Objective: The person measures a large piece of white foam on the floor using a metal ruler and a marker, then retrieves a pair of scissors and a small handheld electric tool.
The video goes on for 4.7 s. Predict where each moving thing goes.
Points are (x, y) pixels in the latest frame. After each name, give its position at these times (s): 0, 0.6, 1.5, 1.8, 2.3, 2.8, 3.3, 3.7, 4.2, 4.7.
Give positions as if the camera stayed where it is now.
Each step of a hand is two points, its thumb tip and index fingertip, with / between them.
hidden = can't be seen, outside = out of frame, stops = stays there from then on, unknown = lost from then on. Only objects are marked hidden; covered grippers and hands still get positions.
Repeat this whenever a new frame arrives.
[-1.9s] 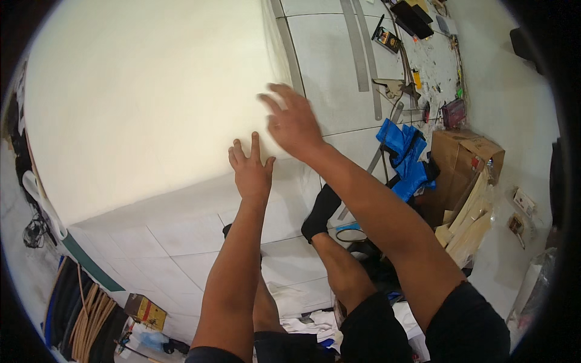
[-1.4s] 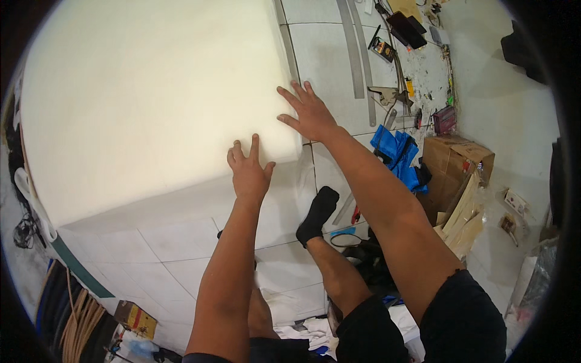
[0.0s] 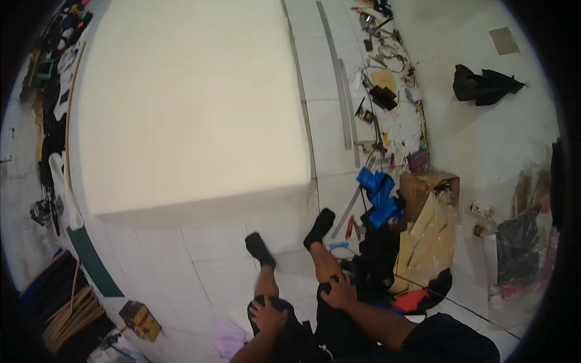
black marker pen: hidden hidden hidden hidden hidden hidden (477, 248) (446, 231) (378, 202) (359, 102)
left hand: (286, 311)/(263, 297) (287, 317)/(266, 302) (284, 316)/(263, 301) (276, 310)/(256, 293) (257, 278)/(262, 282) (253, 261)/(243, 262) (292, 235)/(281, 237) (301, 258)/(289, 253) (330, 253)/(320, 249) (341, 257)/(330, 259)
right hand: (323, 293)/(331, 280) (318, 302)/(327, 289) (313, 301)/(323, 289) (319, 273)/(329, 270) (390, 215)/(391, 218) (464, 243)/(463, 245) (478, 242)/(477, 246) (445, 227)/(446, 227) (375, 203)/(374, 201) (351, 108)/(353, 104)

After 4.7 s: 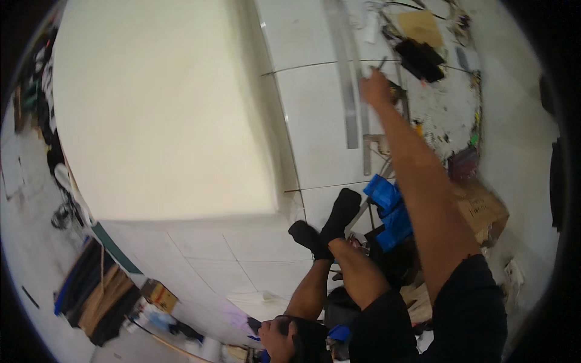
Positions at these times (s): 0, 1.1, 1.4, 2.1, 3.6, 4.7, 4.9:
long metal ruler: (345, 73) (347, 56) (334, 42) (233, 52) (187, 59) (200, 42) (202, 46)
black marker pen: (380, 65) (360, 97) (348, 103) (291, 227) outside (179, 16) (180, 19)
left hand: (296, 324)/(285, 320) (312, 330)/(304, 325) (312, 327)/(303, 322) (260, 293)/(231, 250) (230, 182)/(220, 189) (240, 178)/(225, 177) (242, 185)/(228, 183)
right hand: (365, 76)/(370, 68) (350, 122)/(363, 112) (333, 133)/(349, 118) (271, 251)/(268, 263) (177, 12)/(182, 1) (201, 5)/(192, 3) (204, 8)/(193, 7)

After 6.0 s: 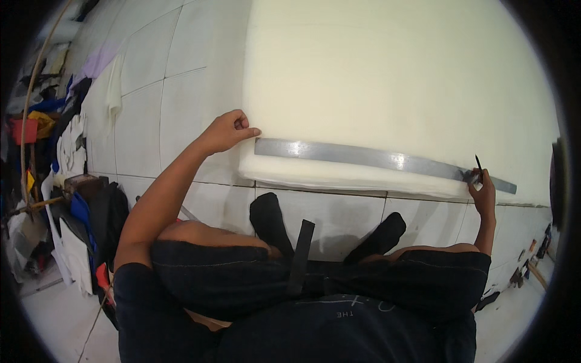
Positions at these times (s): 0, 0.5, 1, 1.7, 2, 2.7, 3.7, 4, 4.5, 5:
long metal ruler: (392, 161) (378, 164) (373, 169) (421, 178) (427, 174) (433, 171) (403, 162) (403, 163) (398, 168) (398, 167)
black marker pen: (479, 168) (472, 172) (470, 175) (460, 176) (461, 167) (464, 157) (510, 201) (505, 196) (505, 196) (478, 190)
left hand: (259, 133)/(243, 130) (251, 149)/(237, 132) (246, 161)/(236, 146) (234, 157)/(233, 141) (233, 155)/(229, 147) (233, 155)/(228, 145) (224, 154)/(223, 139) (223, 154)/(223, 139) (230, 156)/(232, 141) (230, 158)/(232, 140)
right hand: (471, 184)/(476, 171) (466, 189)/(470, 172) (463, 191)/(468, 173) (455, 190)/(463, 188) (454, 188)/(464, 184) (457, 176)/(465, 176) (508, 195)/(504, 194) (507, 194)/(501, 198) (506, 195)/(502, 198) (477, 189)/(477, 189)

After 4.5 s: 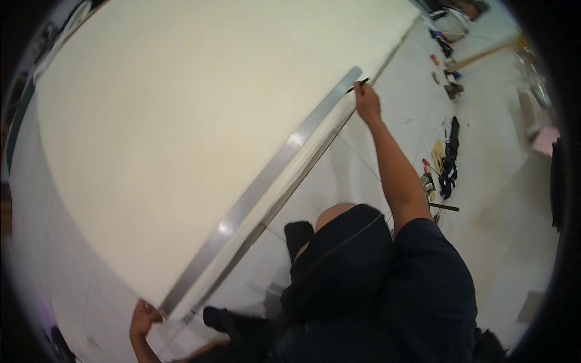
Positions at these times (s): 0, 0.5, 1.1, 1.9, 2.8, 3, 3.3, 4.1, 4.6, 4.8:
long metal ruler: (261, 183) (259, 184) (256, 188) (218, 238) (206, 251) (216, 241) (237, 218) (251, 198) (235, 221) (218, 238)
black marker pen: (358, 85) (321, 125) (347, 98) (216, 250) (184, 302) (210, 270) (272, 195) (338, 113) (235, 258) (198, 305)
right hand: (356, 84)/(358, 88) (319, 127)/(321, 124) (345, 98)/(347, 98) (225, 252)/(214, 250) (201, 301)/(186, 303) (225, 269)/(211, 267) (280, 199)/(273, 193) (334, 117)/(335, 112) (242, 250)/(227, 249) (201, 295)/(193, 293)

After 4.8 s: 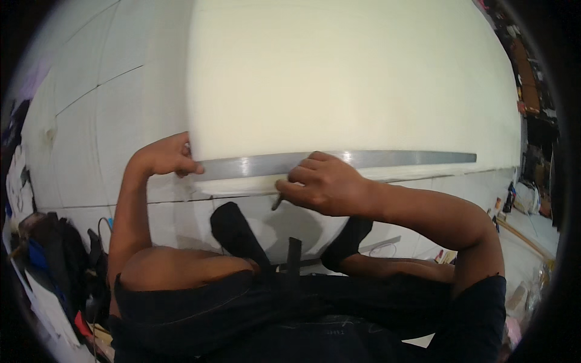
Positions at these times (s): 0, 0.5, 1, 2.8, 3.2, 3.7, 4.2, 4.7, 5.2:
long metal ruler: (338, 160) (335, 157) (376, 160) hidden hidden hidden hidden hidden hidden
black marker pen: (279, 200) (309, 74) (388, 146) hidden hidden hidden hidden hidden hidden
left hand: (200, 170)/(202, 143) (204, 176)/(194, 152) (211, 183)/(219, 168) (506, 96)/(500, 77) unknown
right hand: (296, 192)/(290, 184) (317, 93)/(317, 90) (392, 167)/(395, 147) (452, 218)/(460, 219) unknown

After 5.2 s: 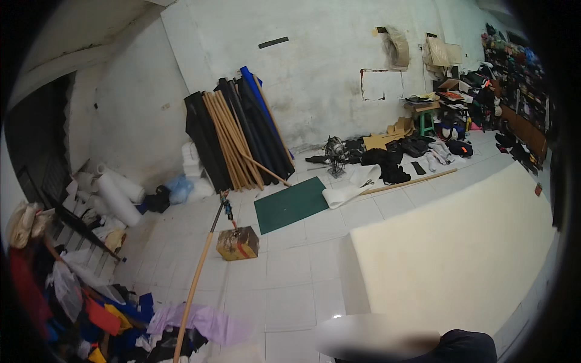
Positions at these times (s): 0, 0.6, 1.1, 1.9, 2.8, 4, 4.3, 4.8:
black scissors: hidden hidden (370, 186) (370, 186) (366, 189) (385, 177) (345, 195) (405, 151)
white foam offcut: (350, 186) (350, 186) (350, 186) (350, 186) (351, 192) (366, 186) (366, 186) (382, 173)
left hand: outside/(258, 362) (244, 303)/(244, 304) (271, 230)/(273, 232) (282, 194)/(281, 199) (328, 207)/(320, 208) (350, 198)/(348, 199) (333, 202)/(328, 207) (334, 204)/(331, 206)
right hand: (398, 322)/(402, 318) (344, 259)/(348, 262) (376, 290)/(378, 297) (348, 184)/(352, 188) (363, 194)/(366, 195) (382, 181)/(383, 182) (350, 198)/(351, 197) (397, 154)/(398, 151)

